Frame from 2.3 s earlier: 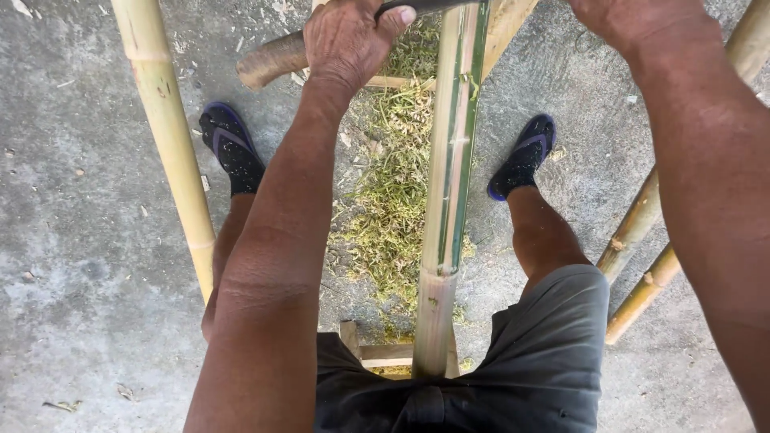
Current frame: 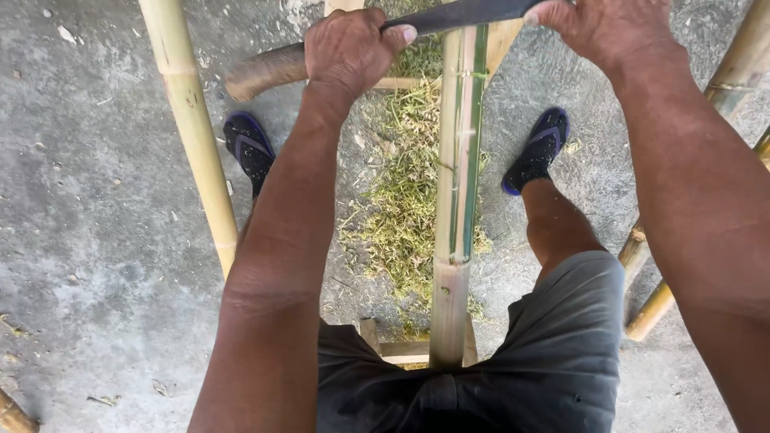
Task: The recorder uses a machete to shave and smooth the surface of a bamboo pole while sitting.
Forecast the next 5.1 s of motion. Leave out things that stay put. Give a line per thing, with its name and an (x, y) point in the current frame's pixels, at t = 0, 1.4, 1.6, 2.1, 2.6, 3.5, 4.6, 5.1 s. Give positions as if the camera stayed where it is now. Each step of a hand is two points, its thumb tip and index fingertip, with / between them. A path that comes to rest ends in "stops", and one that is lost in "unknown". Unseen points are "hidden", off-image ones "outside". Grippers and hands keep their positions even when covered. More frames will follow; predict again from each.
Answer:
machete with wooden handle: (427, 20) (440, 56) (437, 83) (435, 105) (434, 108) (428, 254) (435, 228) (435, 214)
left hand: (412, 37)/(382, 48) (421, 70)/(392, 78) (420, 95)/(389, 102) (413, 117)/(390, 125) (421, 122)/(391, 127) (417, 262)/(389, 260) (422, 237)/(390, 243) (420, 226)/(392, 228)

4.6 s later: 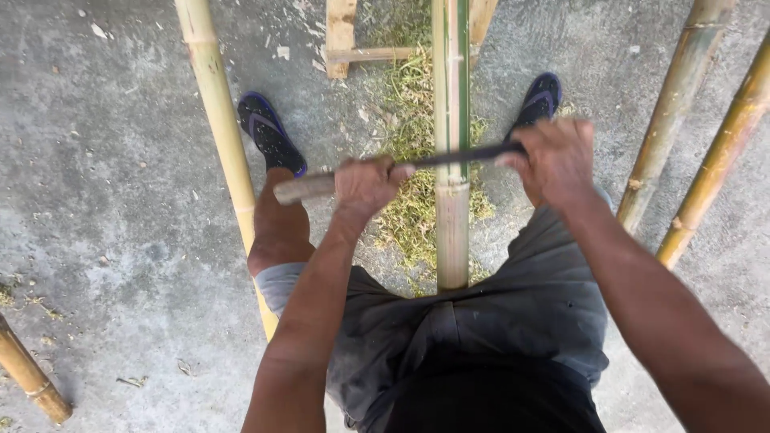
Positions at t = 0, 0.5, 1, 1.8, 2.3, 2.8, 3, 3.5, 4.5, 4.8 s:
machete with wooden handle: (427, 161) (426, 146) (431, 154) (432, 164) (431, 186) (428, 152) (430, 175) (426, 157) (437, 169) (439, 167)
left hand: (415, 169)/(387, 183) (413, 159)/(388, 171) (409, 160)/(387, 174) (414, 171)/(393, 176) (414, 188)/(392, 195) (410, 166)/(387, 181) (410, 182)/(391, 193) (408, 174)/(388, 184) (425, 179)/(396, 196) (429, 175)/(404, 190)
right hand: (496, 163)/(518, 142) (496, 150)/(515, 126) (496, 149)/(515, 126) (498, 161)/(512, 138) (497, 189)/(513, 162) (493, 157)/(510, 138) (492, 172)/(506, 148) (490, 161)/(503, 144) (503, 172)/(512, 161) (504, 170)/(510, 162)

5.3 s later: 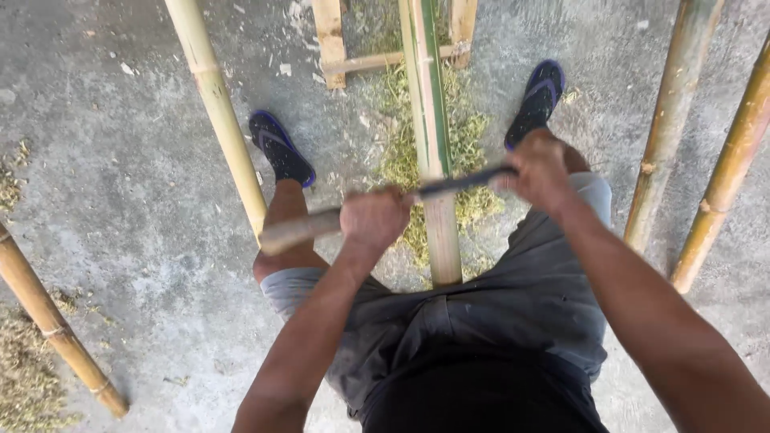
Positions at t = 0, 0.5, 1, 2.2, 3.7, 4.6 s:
machete with wooden handle: (428, 190) (423, 178) (425, 175) (337, 189) (353, 186) (356, 208)
left hand: (415, 191)/(390, 208) (412, 189)/(387, 200) (408, 187)/(394, 200) (370, 215)/(369, 224) (381, 211)/(376, 219) (375, 226)/(378, 232)
right hand: (492, 179)/(499, 171) (494, 177)/(502, 162) (480, 162)/(488, 144) (422, 253)/(457, 222) (423, 251)/(443, 222) (426, 258)/(447, 230)

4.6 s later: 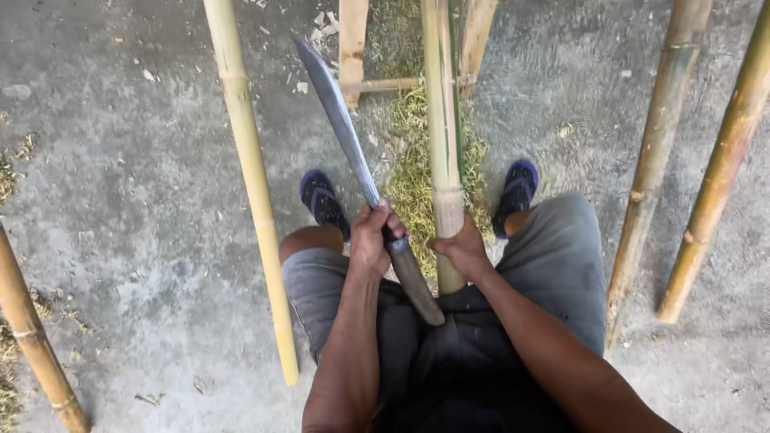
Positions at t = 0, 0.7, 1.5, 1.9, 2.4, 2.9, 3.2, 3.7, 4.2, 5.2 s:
machete with wooden handle: (368, 186) (388, 197) (392, 138) (402, 82) outside (395, 18) (400, 77) (406, 136) outside (404, 80)
left hand: (386, 204)/(388, 211) (403, 211)/(406, 219) (398, 155)/(403, 169) (393, 102)/(391, 128) outside/(358, 9) (385, 27)/(363, 43) (390, 83)/(366, 104) (392, 140)/(366, 160) outside/(348, 10) (391, 70)/(364, 91)
right hand: (431, 245)/(451, 221) (437, 247)/(454, 222) (432, 240)/(453, 211) (456, 94)/(462, 66) outside outside (468, 58)/(490, 44) (470, 121)/(485, 108) (458, 9)/outside (472, 72)/(494, 61)

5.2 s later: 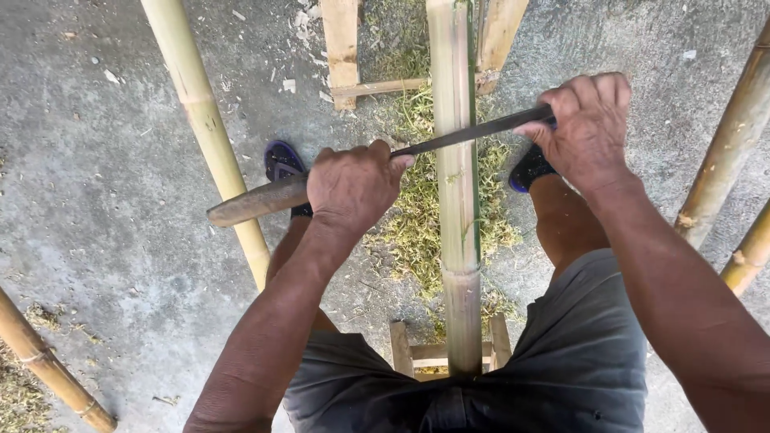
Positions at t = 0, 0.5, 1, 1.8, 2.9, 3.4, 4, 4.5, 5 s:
machete with wooden handle: (427, 146) (417, 44) (418, 26) (424, 26) (426, 102) (432, 118) (434, 166) (448, 277) (452, 273)
left hand: (411, 155)/(375, 171) (393, 63)/(364, 75) (398, 54)/(366, 71) (409, 38)/(375, 49) (413, 119)/(373, 133) (414, 140)/(390, 154) (423, 186)/(393, 192) (440, 302)/(413, 297) (435, 287)/(423, 273)
right hand: (518, 128)/(549, 106) (527, 31)/(544, 18) (523, 33)/(547, 11) (531, 15)/(554, 6) unknown

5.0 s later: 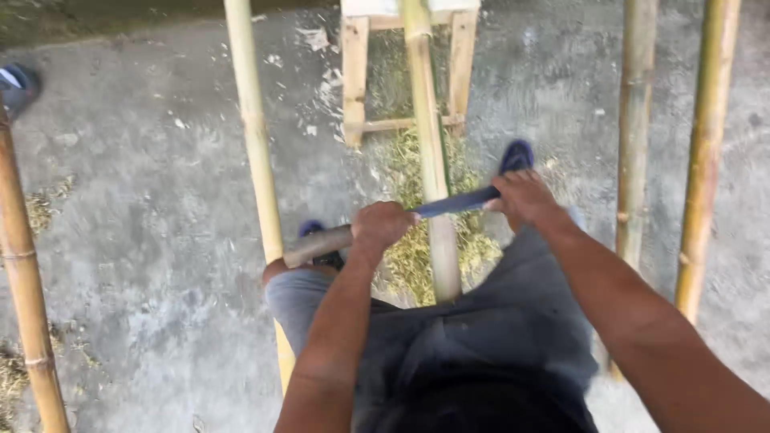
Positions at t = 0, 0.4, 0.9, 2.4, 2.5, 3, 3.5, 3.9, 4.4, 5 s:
machete with wooden handle: (427, 209) (431, 175) (426, 176) (433, 178) (434, 173) (438, 167) (431, 158) (438, 157) (437, 158) (420, 93)
partly shaved bamboo pole with green stripes: (432, 156) (432, 156) (435, 148) (431, 155) (432, 150) (432, 133) (430, 124) (435, 121) (432, 128) (430, 117)
left hand: (412, 209)/(403, 208) (420, 177)/(406, 189) (419, 180)/(405, 199) (427, 184)/(416, 201) (430, 181)/(417, 197) (437, 172)/(421, 187) (432, 164)/(418, 183) (437, 163)/(423, 179) (438, 166)/(424, 181) (408, 107)/(394, 128)
right hand: (490, 201)/(495, 179) (449, 220)/(484, 194) (418, 234)/(439, 222) (412, 239)/(434, 225) (413, 237)/(435, 223) (419, 226)/(439, 212) (412, 219)/(435, 204) (419, 216)/(441, 204) (422, 218)/(444, 206) (467, 69)/(475, 32)

